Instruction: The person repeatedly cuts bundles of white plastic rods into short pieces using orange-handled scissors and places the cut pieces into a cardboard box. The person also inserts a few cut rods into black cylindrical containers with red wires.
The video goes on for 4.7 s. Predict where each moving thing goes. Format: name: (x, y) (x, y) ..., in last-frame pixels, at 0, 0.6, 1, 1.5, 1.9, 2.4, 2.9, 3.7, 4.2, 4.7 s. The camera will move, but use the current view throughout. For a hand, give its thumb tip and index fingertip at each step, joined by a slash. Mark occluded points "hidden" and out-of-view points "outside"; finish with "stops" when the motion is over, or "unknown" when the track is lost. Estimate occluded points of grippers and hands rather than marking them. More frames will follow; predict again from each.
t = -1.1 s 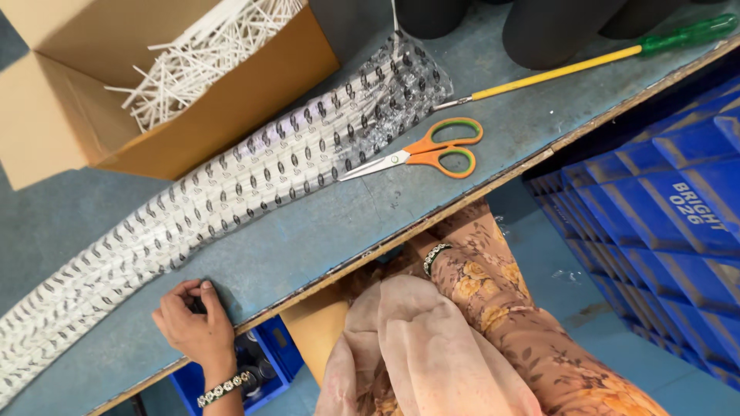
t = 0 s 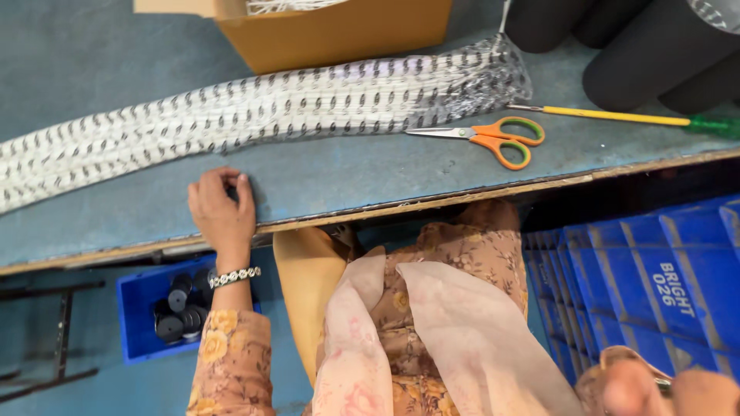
long bundle of white rods in printed plastic wrap: (197, 121) (197, 121) (197, 121) (197, 121) (197, 121) (165, 132) (148, 134) (176, 92) outside outside
left hand: (242, 177)/(235, 177) (234, 181)/(228, 181) (232, 181)/(226, 180) (225, 182)/(211, 172) (142, 150)/(127, 95) (166, 139)/(165, 119) (115, 154)/(101, 127) (101, 207)/outside outside (97, 52)/(39, 13)
right hand: (620, 281)/(611, 273) (524, 255)/(527, 241) (503, 250)/(510, 232) (467, 270)/(473, 243) (394, 185)/(397, 153) (465, 167)/(491, 130) (314, 151)/(292, 71) unknown

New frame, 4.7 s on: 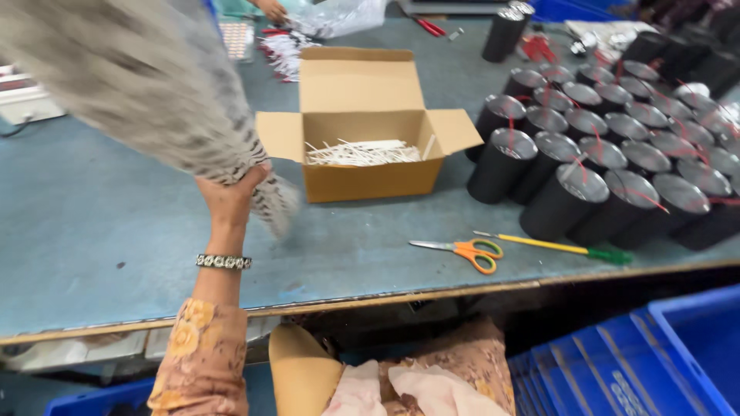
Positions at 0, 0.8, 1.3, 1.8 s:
long bundle of white rods in printed plastic wrap: (150, 81) (553, 78) (738, 221) (624, 344)
left hand: (263, 164)/(243, 145) (476, 257)/(478, 243) (557, 329)/(567, 299) (499, 273)/(497, 264)
right hand: (665, 105)/(687, 76) (457, 349)/(461, 300) outside/(668, 409) outside

